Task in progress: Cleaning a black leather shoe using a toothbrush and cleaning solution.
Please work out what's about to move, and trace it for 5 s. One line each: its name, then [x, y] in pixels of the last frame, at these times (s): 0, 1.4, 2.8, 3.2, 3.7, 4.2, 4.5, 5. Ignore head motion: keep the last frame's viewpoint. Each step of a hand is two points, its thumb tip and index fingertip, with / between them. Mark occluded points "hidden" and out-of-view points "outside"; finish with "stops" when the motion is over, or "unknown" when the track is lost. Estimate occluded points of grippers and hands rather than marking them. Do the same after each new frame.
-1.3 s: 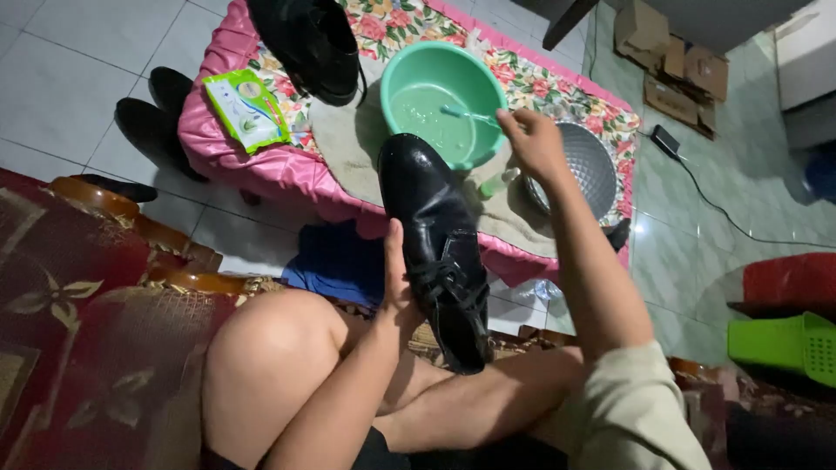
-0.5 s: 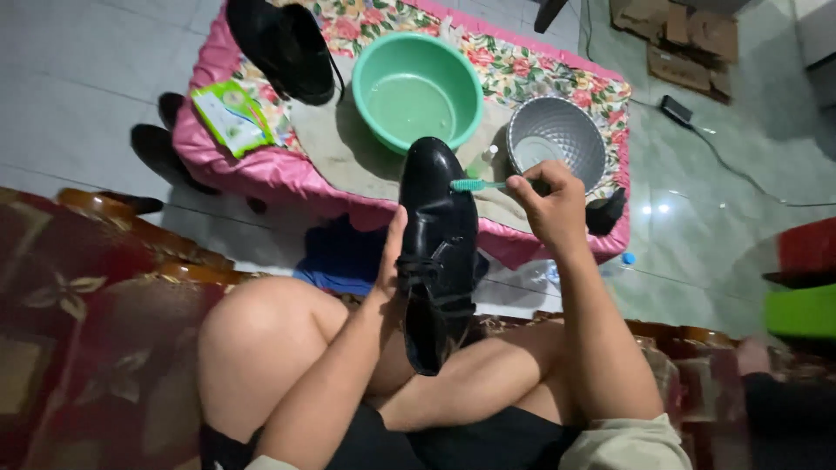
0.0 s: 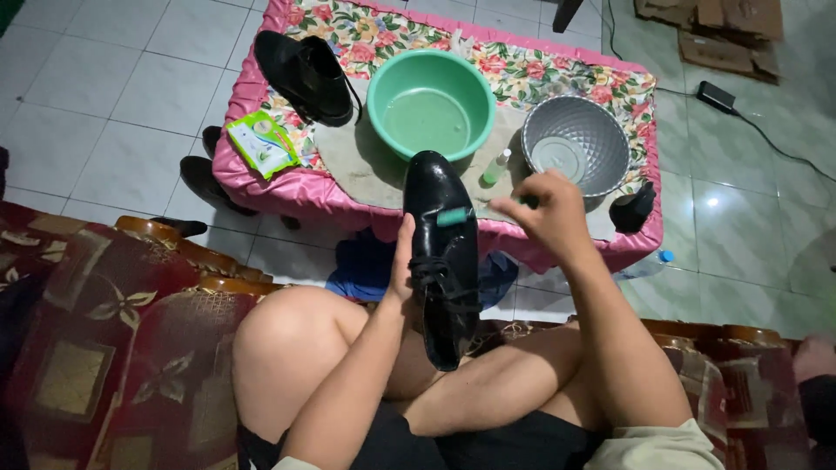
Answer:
black leather shoe: [440, 255] [434, 253] [438, 250] [438, 247] [439, 244] stops
green toothbrush: [487, 209] [499, 195] [459, 220] [469, 210] [494, 197] [485, 203] [486, 201] [500, 189]
left hand: [407, 191]/[450, 196] [382, 184]/[427, 212] [443, 262]/[407, 218] [446, 259]/[399, 210] [454, 251]/[417, 224] [451, 243]/[420, 227] stops
right hand: [491, 207]/[515, 202] [504, 185]/[520, 203] [466, 207]/[483, 237] [479, 199]/[489, 233] [506, 186]/[515, 220] [494, 201]/[511, 221] [496, 197]/[517, 219] [513, 182]/[531, 207]

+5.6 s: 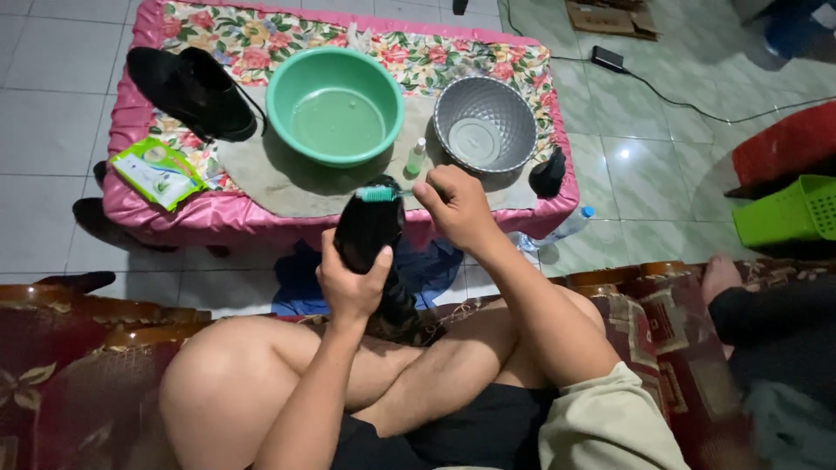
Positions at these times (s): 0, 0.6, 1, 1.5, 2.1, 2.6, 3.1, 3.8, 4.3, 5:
black leather shoe: [372, 242] [377, 238] [375, 245] [374, 242] [378, 242] [385, 242] [382, 242] [382, 245] [369, 266] [346, 269]
green toothbrush: [408, 193] [422, 174] [418, 176] [432, 174] [445, 170] [443, 176] [455, 169] [439, 178] [419, 182] [411, 230]
left hand: [386, 248]/[354, 234] [388, 247]/[357, 231] [386, 254]/[355, 229] [385, 255]/[355, 227] [390, 254]/[361, 236] [391, 255]/[363, 236] [390, 255]/[362, 236] [391, 258]/[363, 235] [353, 271]/[359, 227] [326, 262]/[359, 231]
right hand: [414, 183]/[438, 204] [428, 165]/[451, 194] [424, 167]/[445, 197] [436, 161]/[449, 194] [453, 155]/[471, 185] [445, 161]/[466, 184] [457, 155]/[481, 180] [440, 162]/[462, 191] [422, 172]/[433, 195] [410, 221]/[427, 214]

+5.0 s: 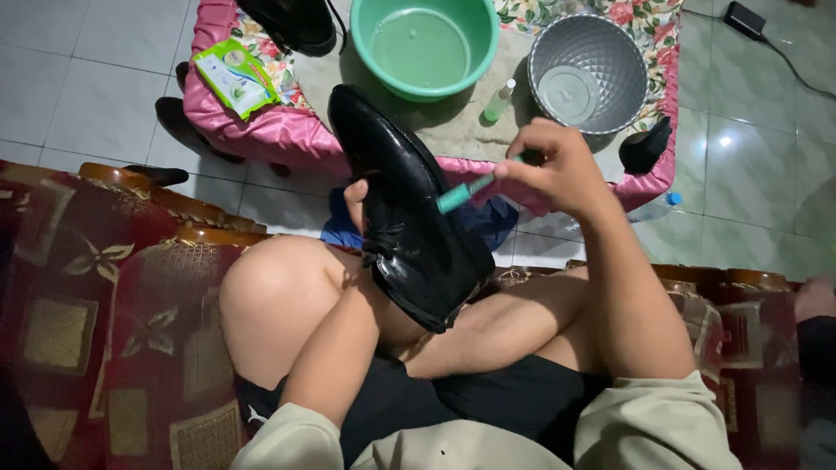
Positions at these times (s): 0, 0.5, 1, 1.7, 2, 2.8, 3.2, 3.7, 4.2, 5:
black leather shoe: [410, 209] [388, 203] [388, 202] [379, 202] [394, 195] [386, 193] [376, 186] [391, 185] [405, 182] [384, 198]
green toothbrush: [487, 180] [501, 189] [455, 178] [498, 159] [459, 183] [456, 189] [486, 183] [468, 171] [463, 171] [484, 197]
left hand: [392, 198]/[431, 171] [372, 186]/[408, 164] [371, 175]/[404, 157] [356, 172]/[386, 161] [355, 161]/[382, 153] [331, 165]/[366, 150] [311, 178]/[348, 152] [320, 176]/[354, 152] [303, 201]/[332, 181] [307, 206]/[334, 185]
right hand: [489, 170]/[509, 166] [507, 185]/[528, 193] [467, 169]/[482, 183] [506, 146]/[528, 162] [468, 194]/[490, 184] [466, 187]/[496, 196] [494, 186]/[520, 203] [473, 172]/[492, 180] [470, 168]/[488, 186] [490, 195]/[507, 202]

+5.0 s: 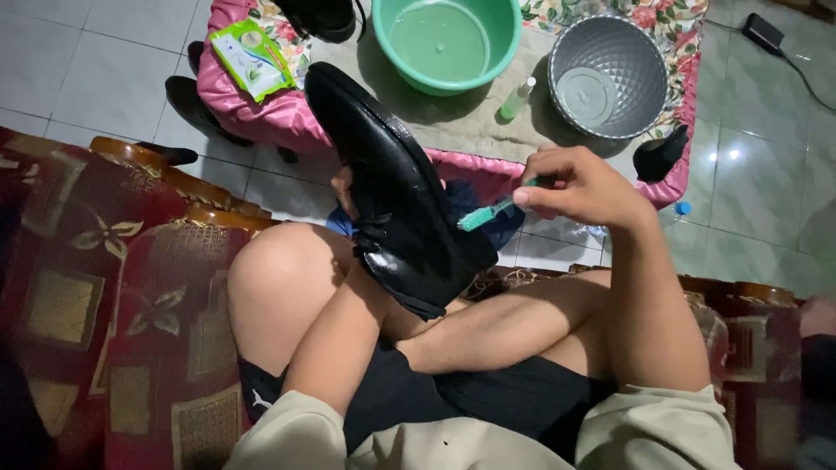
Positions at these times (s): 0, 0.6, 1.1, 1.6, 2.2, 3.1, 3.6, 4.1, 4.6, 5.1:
black leather shoe: [397, 196] [398, 198] [423, 188] [411, 153] [407, 185] [441, 190] [405, 182] [382, 178] [426, 173] [426, 169]
green toothbrush: [504, 204] [478, 209] [503, 246] [482, 239] [531, 193] [487, 230] [509, 204] [518, 201] [480, 250] [498, 218]
left hand: [321, 200]/[347, 181] [371, 165]/[394, 144] [378, 128]/[399, 98] [438, 194]/[393, 133] [437, 245]/[388, 173] [447, 271]/[407, 168] [424, 257]/[387, 169] [421, 250]/[380, 163] [453, 246]/[384, 144] [445, 235]/[390, 151]
right hand: [511, 202]/[527, 210] [482, 248]/[465, 204] [481, 269]/[471, 215] [467, 257]/[478, 187] [529, 162]/[537, 163] [483, 189]/[495, 193] [513, 162]/[520, 173] [523, 152]/[532, 170] [475, 201]/[495, 208] [505, 172]/[517, 180]

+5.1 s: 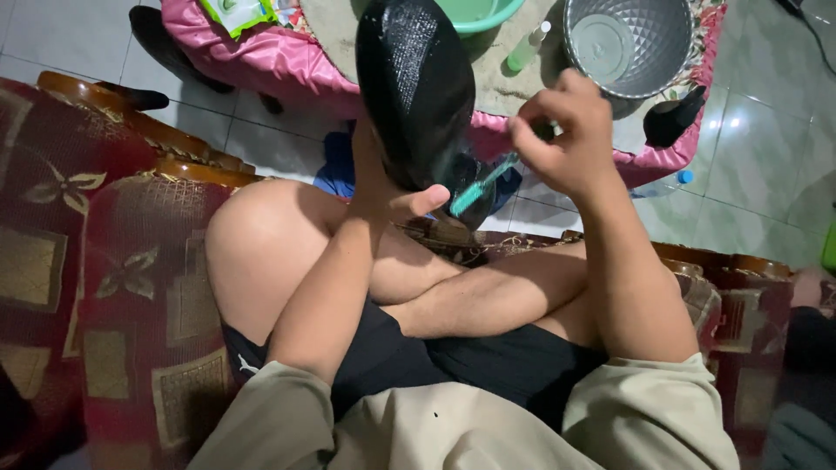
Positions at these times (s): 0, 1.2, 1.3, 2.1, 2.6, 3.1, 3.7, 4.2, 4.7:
black leather shoe: [423, 111] [394, 111] [396, 113] [384, 111] [438, 136] [452, 151] [476, 175] [479, 158] [490, 145]
green toothbrush: [499, 171] [522, 153] [502, 165] [517, 184] [507, 130] [519, 110] [510, 82] [550, 64] [576, 94]
left hand: [442, 187]/[383, 89] [362, 142]/[399, 93] [370, 145]/[403, 100] [346, 135]/[385, 90] [406, 163]/[433, 112] [412, 151]/[463, 123] [466, 180]/[465, 119] [488, 200]/[468, 98] [509, 205]/[484, 76]
right hand: [511, 119]/[523, 129] [546, 93]/[556, 115] [521, 107]/[530, 128] [529, 124]/[538, 138] [538, 76]/[541, 109] [554, 62]/[559, 105] [526, 74]/[532, 82] [571, 54]/[560, 76] [592, 66]/[595, 97]

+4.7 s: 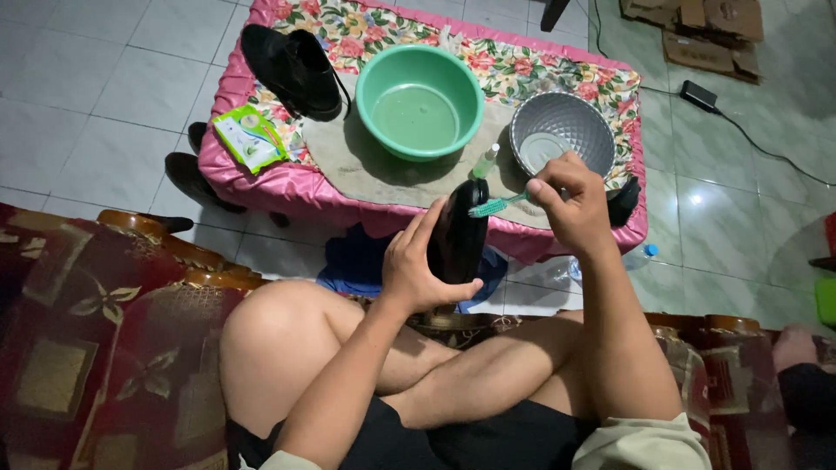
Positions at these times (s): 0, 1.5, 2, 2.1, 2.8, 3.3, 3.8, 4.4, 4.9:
black leather shoe: [457, 242] [441, 261] [450, 257] [446, 257] [448, 270] [450, 292] [443, 285] stops
green toothbrush: [517, 198] [482, 191] [479, 229] [477, 233] [483, 248] [489, 236] [530, 190] [531, 194] [524, 177]
left hand: [480, 288]/[445, 193] [398, 215]/[421, 205] [401, 206]/[422, 205] [406, 206]/[419, 204] [423, 213]/[433, 212] [434, 232]/[453, 235] [426, 226]/[447, 222] [425, 231]/[441, 231] [423, 232]/[441, 231]
right hand: [524, 179]/[533, 199] [492, 190]/[494, 191] [485, 223]/[492, 218] [483, 230]/[489, 223] [487, 232]/[519, 222] [496, 210]/[530, 210] [550, 157]/[566, 189] [558, 163]/[584, 181] [551, 146]/[567, 173]

